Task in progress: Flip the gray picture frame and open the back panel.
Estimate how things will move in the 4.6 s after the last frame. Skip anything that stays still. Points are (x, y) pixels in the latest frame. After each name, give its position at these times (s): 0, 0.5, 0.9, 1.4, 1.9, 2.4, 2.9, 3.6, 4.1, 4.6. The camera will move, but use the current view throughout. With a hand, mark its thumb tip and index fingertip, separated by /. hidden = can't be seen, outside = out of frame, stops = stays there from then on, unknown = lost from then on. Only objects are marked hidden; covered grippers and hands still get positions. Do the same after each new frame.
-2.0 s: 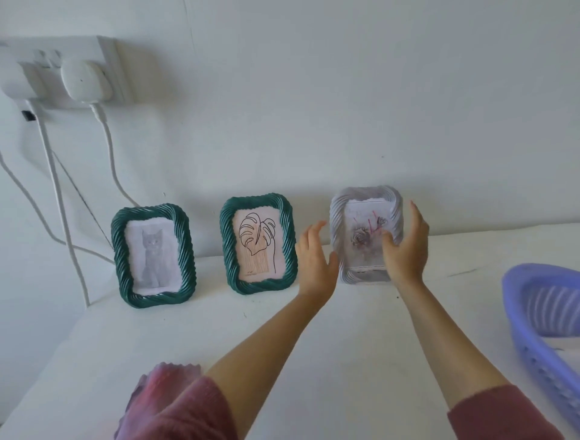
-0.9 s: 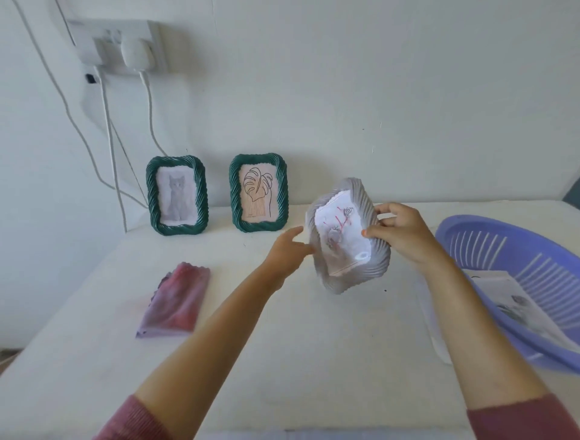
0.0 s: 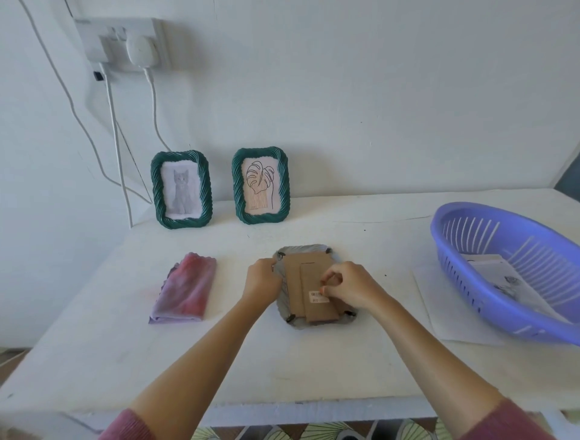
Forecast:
left hand: (275, 276)/(286, 275) (278, 252)/(282, 248) (285, 251)/(286, 253) (286, 246)/(285, 249) (277, 255)/(275, 250) (298, 308)/(290, 295) (304, 326)/(294, 318) (303, 323)/(296, 322) (303, 328)/(296, 323) (289, 292)/(290, 292)
right hand: (319, 288)/(319, 279) (336, 248)/(328, 245) (326, 250)/(323, 252) (327, 249)/(324, 251) (338, 255)/(334, 249) (340, 312)/(341, 301) (349, 321)/(353, 319) (348, 327)/(350, 317) (343, 329)/(347, 326) (349, 314)/(350, 306)

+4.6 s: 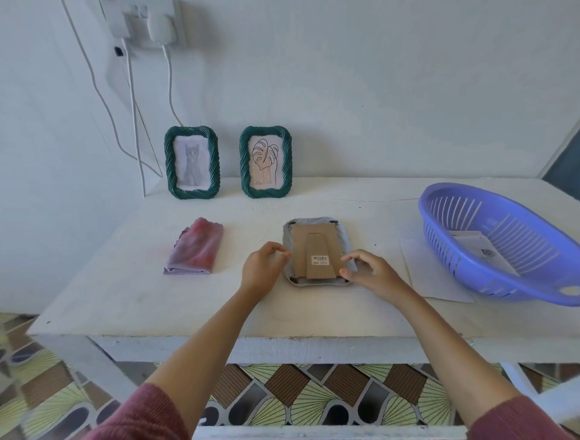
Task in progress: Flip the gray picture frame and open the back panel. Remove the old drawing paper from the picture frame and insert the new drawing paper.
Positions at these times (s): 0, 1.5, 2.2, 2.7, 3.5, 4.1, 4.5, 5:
brown cardboard back panel: (317, 251) (319, 246) (248, 247) (244, 252) stops
white drawing paper with a sketch: hidden (316, 243) (316, 243) (316, 243) (324, 230) (418, 259) (440, 265) (434, 274)
purple plastic basket: (501, 242) (501, 242) (501, 242) (501, 242) (501, 242) (505, 243) (502, 242) (489, 246)
left hand: (288, 251)/(289, 253) (308, 237)/(299, 227) (231, 235)/(230, 228) (298, 242)/(287, 246) (295, 226)/(308, 211) (389, 256)/(392, 246) (412, 259)/(413, 249) (416, 245)/(414, 247)
right hand: (341, 272)/(341, 265) (336, 249)/(337, 240) (337, 251)/(333, 241) (337, 251)/(334, 241) (357, 235)/(360, 215) (454, 246)/(464, 235) (462, 236)/(474, 224) (441, 248)/(451, 237)

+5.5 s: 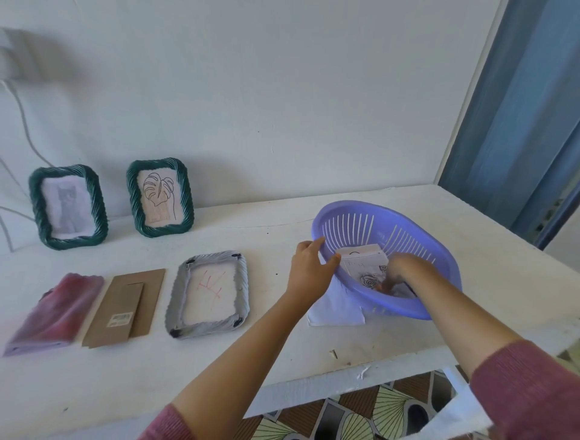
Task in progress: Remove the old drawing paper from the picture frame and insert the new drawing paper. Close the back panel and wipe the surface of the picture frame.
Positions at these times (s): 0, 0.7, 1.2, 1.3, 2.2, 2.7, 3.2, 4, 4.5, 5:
brown cardboard back panel: (125, 307) (125, 307) (125, 307) (125, 307) (125, 307) (125, 307) (135, 305) (138, 268) (212, 285) (213, 285)
white drawing paper with a gray flower sketch: (370, 268) (292, 226) (192, 284) (183, 286) (160, 289) (139, 289) (87, 295) stops
left hand: (338, 251)/(322, 233) (289, 211)/(299, 224) (192, 274)/(200, 278) (183, 274)/(188, 278) (188, 290)/(182, 275) (188, 293)/(187, 280) (126, 302)/(112, 288) (138, 254)/(123, 229) (206, 271)/(191, 266) (208, 271)/(188, 276)
right hand: (381, 295)/(395, 278) (300, 223)/(302, 223) (230, 276)/(241, 263) (225, 278)/(236, 265) (229, 275)/(233, 266) (232, 277)/(236, 268) (233, 280)/(233, 270) (230, 260)/(230, 256) (231, 276)/(236, 270) (233, 276)/(233, 272)

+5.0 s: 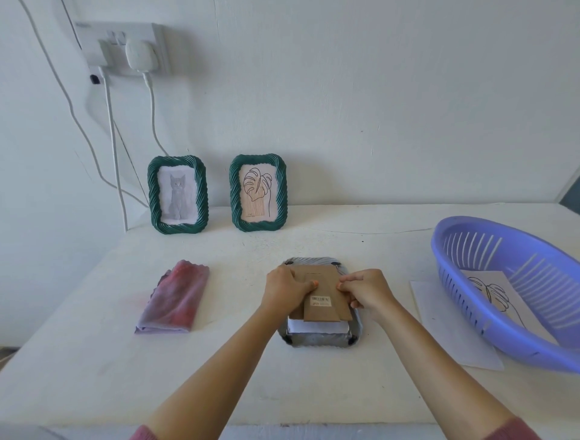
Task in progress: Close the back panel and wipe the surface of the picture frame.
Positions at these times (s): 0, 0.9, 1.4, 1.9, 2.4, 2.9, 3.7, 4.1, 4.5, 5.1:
left hand: (314, 278)/(299, 281) (314, 288)/(297, 296) (314, 286)/(294, 286) (290, 303)/(289, 293) (291, 327)/(287, 308) (294, 333)/(290, 319) (295, 340)/(293, 330) (298, 334)/(292, 326) (301, 330)/(293, 328) (294, 327)/(292, 326)
right hand: (337, 286)/(337, 282) (348, 283)/(344, 284) (347, 287)/(340, 283) (350, 303)/(345, 300) (359, 322)/(367, 325) (349, 334)/(353, 336) (342, 337)/(345, 330) (341, 336)/(348, 333) (341, 325)/(348, 329) (345, 327)/(349, 333)

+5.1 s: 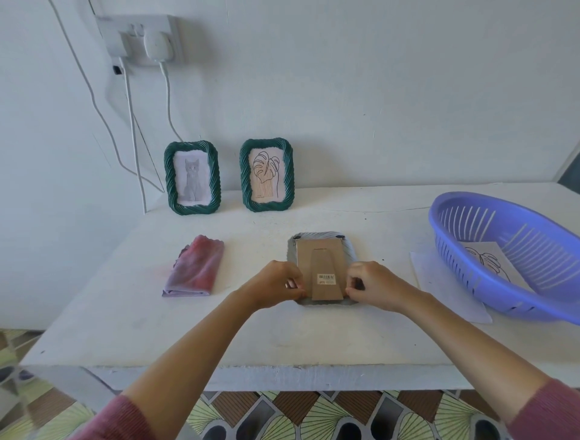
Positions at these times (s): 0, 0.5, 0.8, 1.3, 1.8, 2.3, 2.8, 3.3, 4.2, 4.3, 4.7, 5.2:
gray picture frame: (324, 269) (324, 269) (324, 269) (324, 269) (324, 269) (324, 269) (324, 269) (324, 269) (327, 268) (332, 263) (337, 241) (304, 264)
brown cardboard back panel: (323, 269) (323, 269) (323, 269) (323, 269) (323, 269) (323, 269) (323, 269) (324, 268) (326, 268) (331, 263) (335, 241) hidden
left hand: (303, 290)/(301, 289) (294, 242)/(293, 237) (297, 233)/(298, 230) (297, 237)/(298, 234) (298, 237)/(299, 237) (296, 238)/(301, 240) (296, 239)/(301, 241) (297, 259)/(296, 251) (293, 274)/(294, 264) (296, 272)/(296, 262) (312, 218)/(315, 214) (277, 246)/(271, 233)
right hand: (349, 289)/(352, 293) (345, 242)/(340, 235) (338, 239)/(334, 234) (337, 238)/(335, 236) (339, 236)/(335, 238) (342, 238)/(336, 242) (345, 237)/(338, 239) (350, 255)/(346, 246) (361, 275)/(356, 261) (367, 264)/(360, 252) (345, 221)/(348, 232) (333, 251)/(333, 241)

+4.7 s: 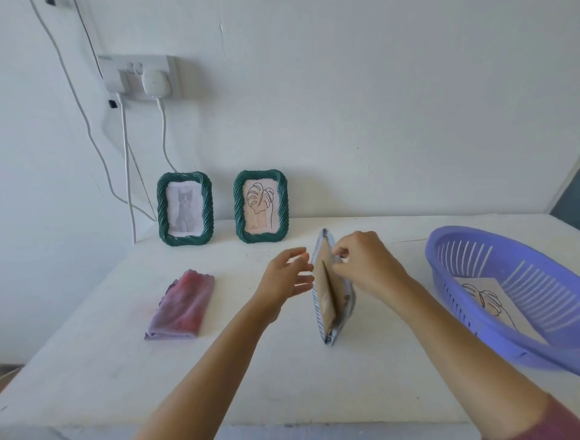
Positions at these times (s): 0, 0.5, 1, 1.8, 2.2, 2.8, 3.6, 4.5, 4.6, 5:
gray picture frame: (332, 287) (297, 304) (303, 309) stops
pink and purple cloth: (181, 306) (181, 306) (181, 306) (212, 268) (321, 272) (317, 281) (310, 302) (311, 291) (314, 309) (314, 284)
left hand: (305, 256)/(309, 251) (270, 283)/(263, 269) (258, 284)/(246, 269) (214, 247)/(219, 247) (290, 249)/(301, 243) (274, 288)/(273, 272) (272, 296)/(272, 272) stops
right hand: (339, 260)/(343, 274) (328, 289)/(328, 277) (327, 297)/(329, 277) (316, 270)/(325, 256) (322, 254)/(318, 251) (305, 292)/(296, 276) (303, 315)/(280, 305) (303, 299)/(281, 292) (306, 318)/(285, 317) (309, 282)/(287, 272)

